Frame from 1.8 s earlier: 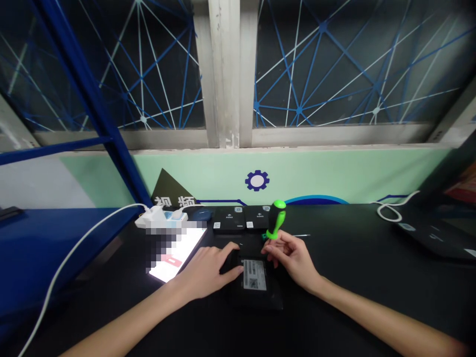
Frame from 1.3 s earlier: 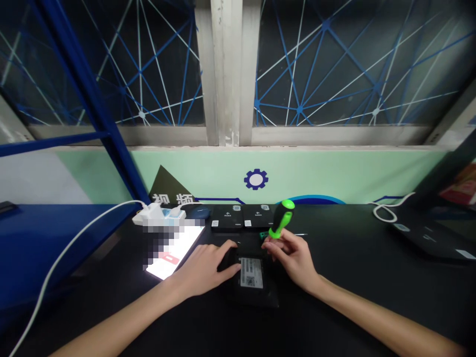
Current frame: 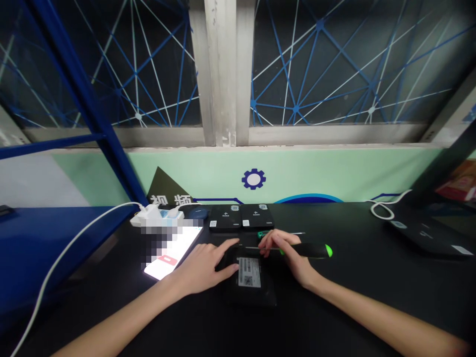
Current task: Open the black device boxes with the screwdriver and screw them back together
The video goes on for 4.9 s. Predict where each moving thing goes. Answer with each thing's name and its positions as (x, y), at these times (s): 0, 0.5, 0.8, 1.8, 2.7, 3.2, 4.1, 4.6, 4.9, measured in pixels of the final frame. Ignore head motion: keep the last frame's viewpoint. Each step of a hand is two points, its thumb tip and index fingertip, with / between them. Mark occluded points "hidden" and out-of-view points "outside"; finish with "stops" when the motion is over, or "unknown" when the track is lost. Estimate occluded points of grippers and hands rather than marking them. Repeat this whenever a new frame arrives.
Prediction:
lime green and black long screwdriver: (303, 251) (306, 241) (306, 241) (269, 223) (275, 222) (274, 218) (279, 222) (277, 221) (284, 217)
black device box: (249, 279) (246, 288) (244, 288) (249, 279) (253, 272) stops
left hand: (237, 265)/(237, 244) (235, 269)/(242, 249) (234, 272)/(236, 249) (237, 259)/(230, 246) (235, 254)/(231, 245) stops
right hand: (274, 234)/(270, 253) (285, 226)/(284, 251) (286, 226)/(288, 252) (248, 222)/(263, 246) (267, 245)/(261, 249) (268, 242)/(263, 246) (265, 245)/(269, 246) (266, 242)/(268, 243) (275, 236)/(268, 237)

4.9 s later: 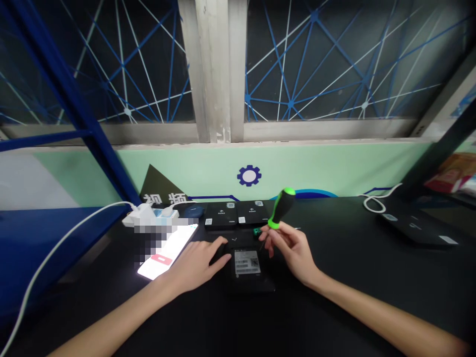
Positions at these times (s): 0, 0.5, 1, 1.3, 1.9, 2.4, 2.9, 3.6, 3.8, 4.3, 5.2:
lime green and black long screwdriver: (279, 213) (301, 248) (299, 242) (317, 233) (283, 239) (279, 260) (282, 263) stops
dark green and black small screwdriver: (258, 232) (258, 232) (258, 232) (258, 232) (258, 232) (258, 232) (269, 231) (288, 201) (290, 211) (278, 223) (262, 213)
black device box: (248, 269) (248, 269) (248, 269) (246, 273) (243, 279) (239, 273) (241, 273) stops
left hand: (229, 254)/(226, 245) (229, 255)/(226, 245) (233, 261)/(225, 246) (234, 272)/(221, 256) (230, 261)/(227, 249) (233, 267)/(237, 244) (235, 274)/(240, 244) (232, 306)/(243, 247) stops
right hand: (270, 232)/(263, 234) (280, 231)/(266, 248) (269, 229)/(266, 248) (288, 217)/(286, 240) (270, 233)/(280, 240) (273, 257)/(291, 262) (282, 230)/(276, 224) (283, 214)/(283, 209) (277, 221)/(276, 216) (267, 233)/(265, 227) (256, 225)/(253, 219)

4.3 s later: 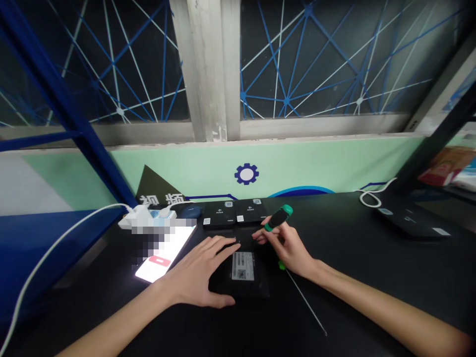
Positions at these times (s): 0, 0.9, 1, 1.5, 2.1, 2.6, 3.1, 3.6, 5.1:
dark green and black small screwdriver: (275, 220) (260, 211) (260, 210) (262, 207) (257, 208) (260, 209) (267, 210) (258, 206) (260, 209)
left hand: (230, 304)/(243, 245) (231, 304)/(241, 246) (231, 305)/(241, 246) (230, 305)/(240, 246) (230, 305)/(240, 246) (229, 307)/(241, 248) (235, 306)/(242, 245) (235, 311)/(243, 248) (234, 320)/(244, 257)
right hand: (265, 231)/(263, 225) (254, 223)/(251, 217) (254, 223)/(251, 215) (255, 222)/(252, 210) (248, 230)/(255, 232) (249, 230)/(254, 228) (256, 201)/(257, 207) (246, 189)/(256, 195) (247, 191)/(258, 201)

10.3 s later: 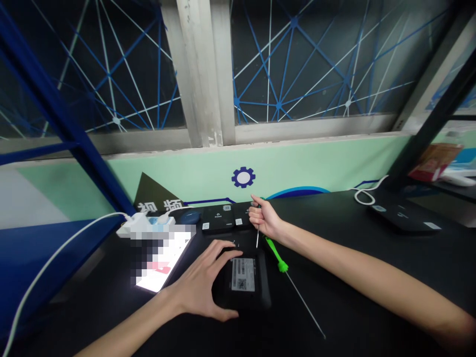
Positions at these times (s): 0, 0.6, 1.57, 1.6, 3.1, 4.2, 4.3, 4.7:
dark green and black small screwdriver: (260, 218) (258, 224) (285, 228) (287, 230) (284, 248) stops
black box cover with white label: hidden hidden hidden hidden (246, 275) (248, 272) (248, 268) (251, 228)
left hand: (233, 317)/(243, 256) (234, 321)/(244, 256) (237, 284)/(244, 253) (236, 280)/(243, 254) (217, 256)/(207, 269) (216, 257)/(207, 270) (215, 257)/(207, 270) (218, 255)/(211, 274)
right hand: (250, 195)/(259, 204) (246, 200)/(255, 208) (268, 209)/(276, 220) (268, 210)/(277, 222) (255, 307)/(237, 259) (262, 308)/(250, 262) (261, 300)/(252, 257) (254, 245)/(259, 221)

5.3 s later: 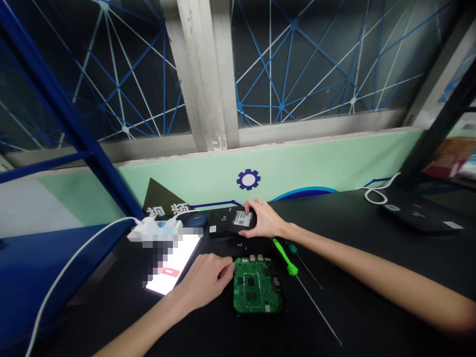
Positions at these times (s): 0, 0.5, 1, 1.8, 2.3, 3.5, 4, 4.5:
green circuit board: (257, 286) (257, 286) (257, 286) (257, 286) (254, 286) (252, 280) (255, 262) (278, 236)
left hand: (232, 263)/(219, 279) (232, 263)/(220, 278) (233, 263)/(220, 278) (233, 263)/(220, 278) (231, 262)/(220, 278) (222, 261)/(217, 272) stops
right hand: (242, 234)/(248, 214) (243, 237)/(248, 222) (246, 236)/(248, 225) (251, 236)/(246, 229) (268, 278)/(269, 281) (267, 266)/(266, 271) (269, 256)/(285, 263) (281, 236)/(302, 246)

